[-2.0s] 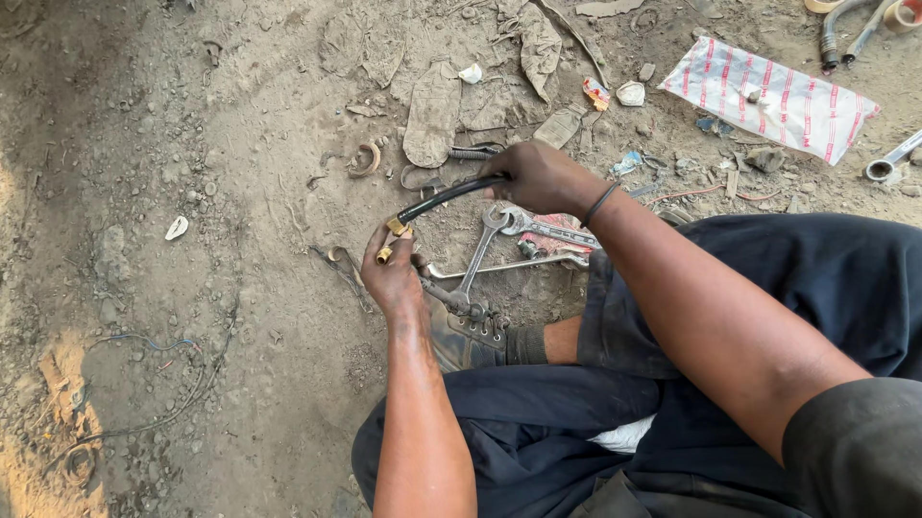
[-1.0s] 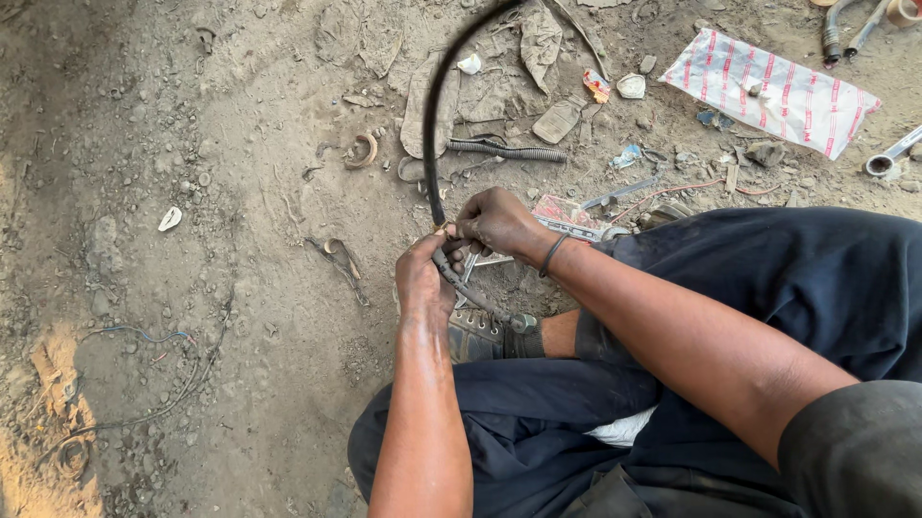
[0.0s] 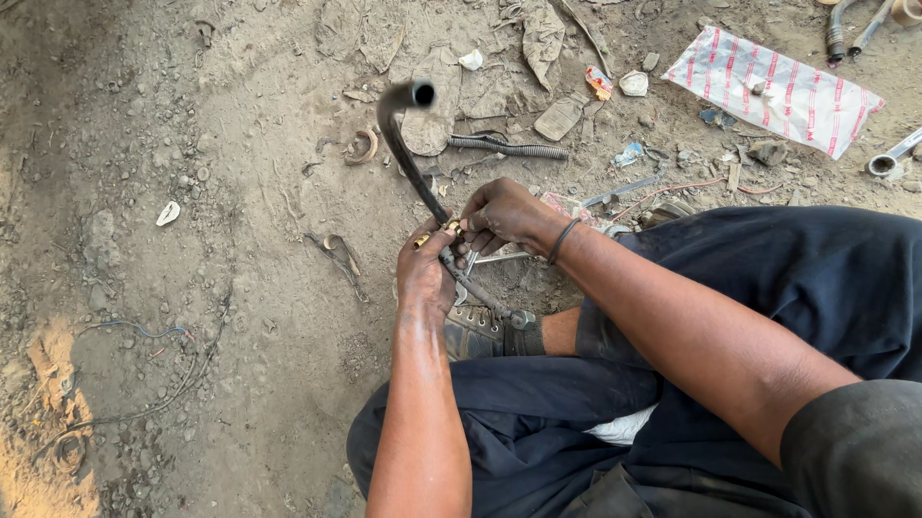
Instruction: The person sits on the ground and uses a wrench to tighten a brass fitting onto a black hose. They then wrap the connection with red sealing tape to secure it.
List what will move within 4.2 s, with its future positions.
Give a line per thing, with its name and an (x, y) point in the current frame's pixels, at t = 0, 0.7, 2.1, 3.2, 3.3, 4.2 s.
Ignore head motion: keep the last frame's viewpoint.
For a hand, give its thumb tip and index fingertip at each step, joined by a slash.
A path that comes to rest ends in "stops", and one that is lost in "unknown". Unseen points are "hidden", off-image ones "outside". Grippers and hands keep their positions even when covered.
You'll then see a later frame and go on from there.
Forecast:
black hose with brass elbow fitting: (389, 122) (335, 211) (284, 220) (272, 156) (355, 150) (380, 145)
dusty grey hose with brass fitting and steel nut: (464, 282) (453, 280) (431, 267) (435, 266) (439, 258) (440, 239)
left hand: (452, 232)/(449, 215) (432, 229)/(435, 217) (409, 212)/(405, 206) (409, 213)/(410, 210) (415, 219)/(407, 201) (420, 206)/(404, 180)
right hand: (469, 222)/(467, 225) (446, 227)/(445, 231) (418, 210)/(420, 222) (429, 203)/(428, 201) (458, 191)/(453, 196) (412, 194)/(402, 184)

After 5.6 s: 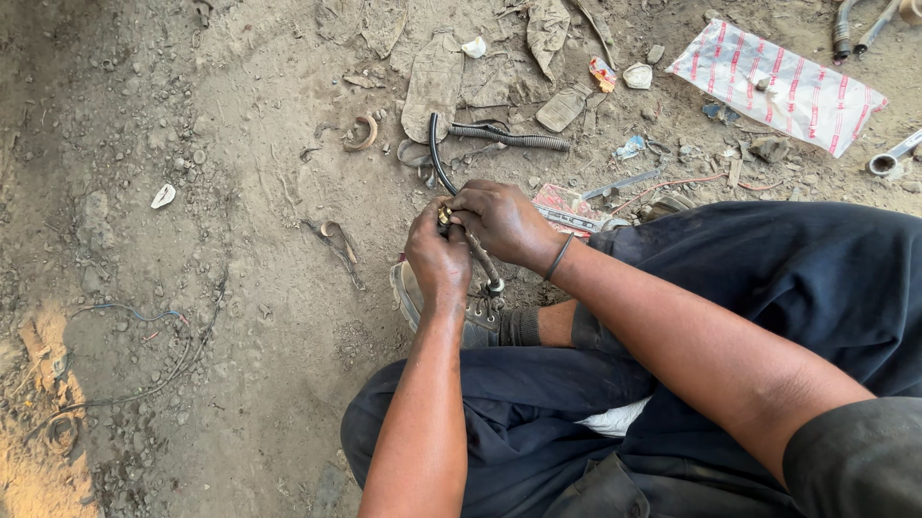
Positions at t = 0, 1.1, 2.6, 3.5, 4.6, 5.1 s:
dusty grey hose with brass fitting and steel nut: (475, 249) (458, 239) (449, 241) (452, 222) (515, 183) (474, 201)
left hand: (455, 223)/(443, 199) (439, 221)/(426, 199) (432, 220)/(417, 195) (420, 207)/(415, 215) (471, 224)/(465, 232) (435, 230)/(422, 219)
right hand: (460, 220)/(454, 205) (442, 219)/(437, 192) (437, 221)/(428, 201) (475, 246)/(476, 229) (510, 191)/(518, 212) (501, 210)/(495, 227)

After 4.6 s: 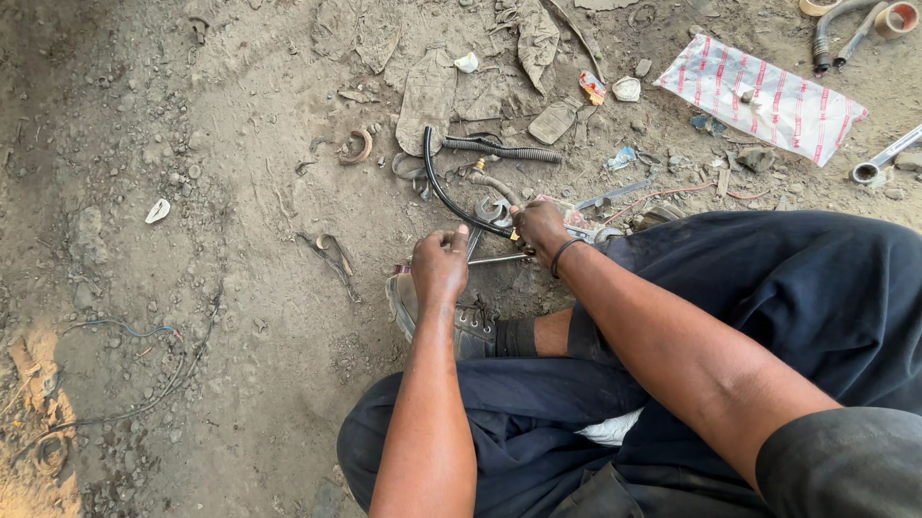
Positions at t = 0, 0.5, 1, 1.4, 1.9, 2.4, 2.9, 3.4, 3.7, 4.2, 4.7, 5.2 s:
dusty grey hose with brass fitting and steel nut: (507, 193) (466, 210) (443, 231) (457, 238) (465, 242) (451, 264) (454, 267) (452, 268) (453, 270) (460, 277) (459, 280) (445, 281)
short hacksaw blade: (614, 194) (614, 194) (614, 194) (584, 185) (547, 174) (441, 195) (451, 164) (478, 188) (459, 196) hidden hidden hidden
left hand: (463, 233)/(458, 242) (427, 240)/(415, 229) (419, 223)/(420, 214) (442, 228)/(441, 216) (447, 227)/(447, 214) (434, 226)/(446, 216) (443, 236)/(454, 232) (437, 232)/(446, 223) (440, 234)/(445, 225) (455, 246)/(454, 236) (456, 245)/(451, 237) (436, 246)/(421, 237)
right hand: (502, 200)/(511, 221) (493, 219)/(488, 236) (497, 212)/(489, 221) (573, 199)/(585, 192) (552, 185)/(553, 190) (452, 197)/(448, 187) (471, 174)/(473, 172) (480, 206)/(479, 189) (479, 206)/(474, 205) (540, 218)/(553, 225) (547, 233)/(552, 237) (477, 264)/(475, 263)

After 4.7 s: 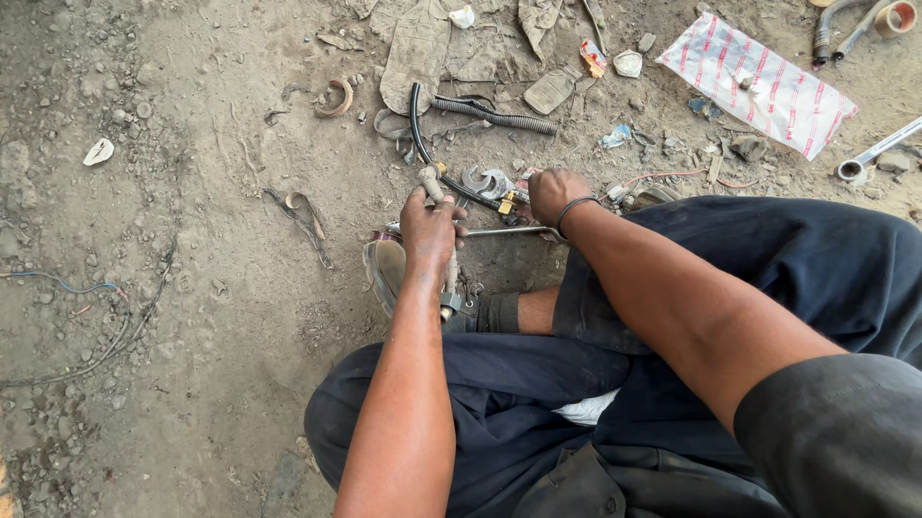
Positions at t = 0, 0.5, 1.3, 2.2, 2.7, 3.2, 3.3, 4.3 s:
dusty grey hose with brass fitting and steel nut: (451, 239) (434, 240) (435, 201) (432, 211) (443, 221) (427, 216) (417, 212) (415, 216)
large open-ended steel wrench: hidden hidden (445, 142) (498, 104) (473, 167) (446, 164) (464, 152) (472, 163)
left hand: (450, 200)/(444, 191) (428, 199)/(410, 189) (432, 164)/(432, 141) (433, 179)/(432, 163) (442, 180)/(447, 171) (412, 179)/(421, 171) (408, 178)/(412, 171) (416, 178)/(418, 179)
right hand: (545, 196)/(549, 201) (469, 224)/(467, 223) (457, 159)/(462, 146) (476, 137)/(468, 135) (464, 173)/(469, 174) (451, 177)/(464, 173) (461, 163)/(471, 160) (465, 167)/(482, 180)

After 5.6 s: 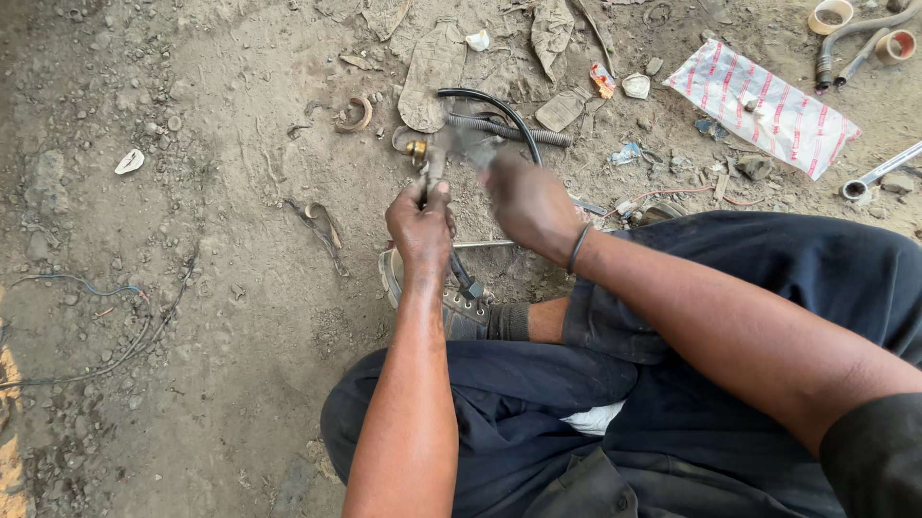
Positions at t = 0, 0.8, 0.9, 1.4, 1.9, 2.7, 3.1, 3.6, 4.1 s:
dusty grey hose with brass fitting and steel nut: (441, 220) (454, 228) (457, 233) (473, 237) (478, 246) (488, 248) (496, 246) (486, 249) (497, 249)
large open-ended steel wrench: (501, 170) (586, 170) (582, 168) (644, 181) stops
short hacksaw blade: hidden hidden hidden hidden (510, 174) (505, 193) (513, 188) stops
left hand: (444, 191)/(446, 189) (449, 190)/(443, 173) (447, 190)/(445, 173) (468, 186)/(471, 169) (471, 196)/(479, 180) (494, 198)/(503, 199) (504, 193)/(512, 195) (491, 201)/(496, 191) (508, 195)/(511, 195)
right hand: (484, 170)/(497, 186) (568, 179)/(570, 183) (556, 185)/(561, 189) (577, 177)/(581, 179) (527, 186)/(527, 179) (509, 202)/(532, 199) (519, 201)/(540, 205) (521, 185)/(542, 197) (520, 195)/(539, 199)

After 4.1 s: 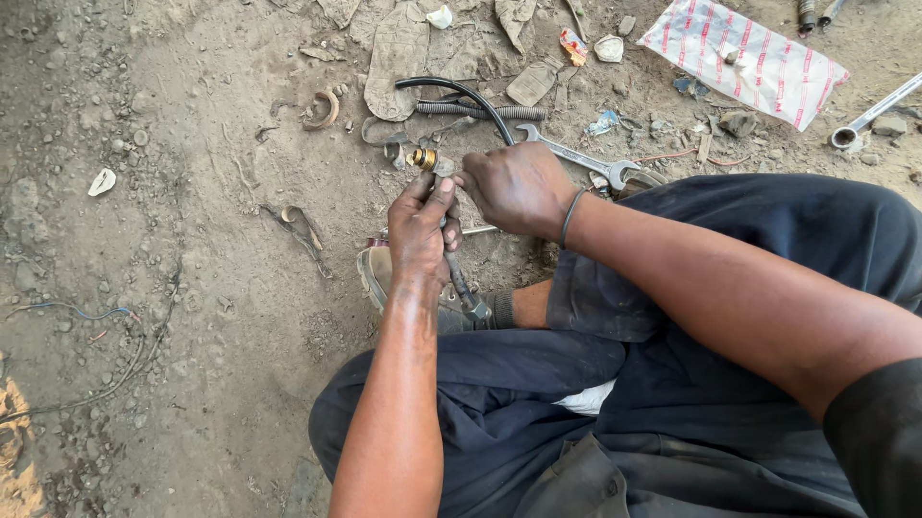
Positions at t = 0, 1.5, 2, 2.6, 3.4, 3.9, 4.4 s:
short hacksaw blade: (458, 176) (461, 167) (458, 169) (457, 169) (452, 169) (480, 132) (447, 160)
left hand: (451, 182)/(456, 181) (453, 191)/(462, 171) (457, 190)/(460, 175) (454, 191)/(449, 171) (459, 187)/(428, 147) (433, 190)/(430, 165) (440, 187)/(441, 166)
right hand: (464, 180)/(485, 182) (469, 171)/(485, 170) (470, 187)/(485, 179) (467, 174)/(481, 174) (454, 176)/(463, 171) (493, 139)/(494, 140) (465, 164)/(473, 159)

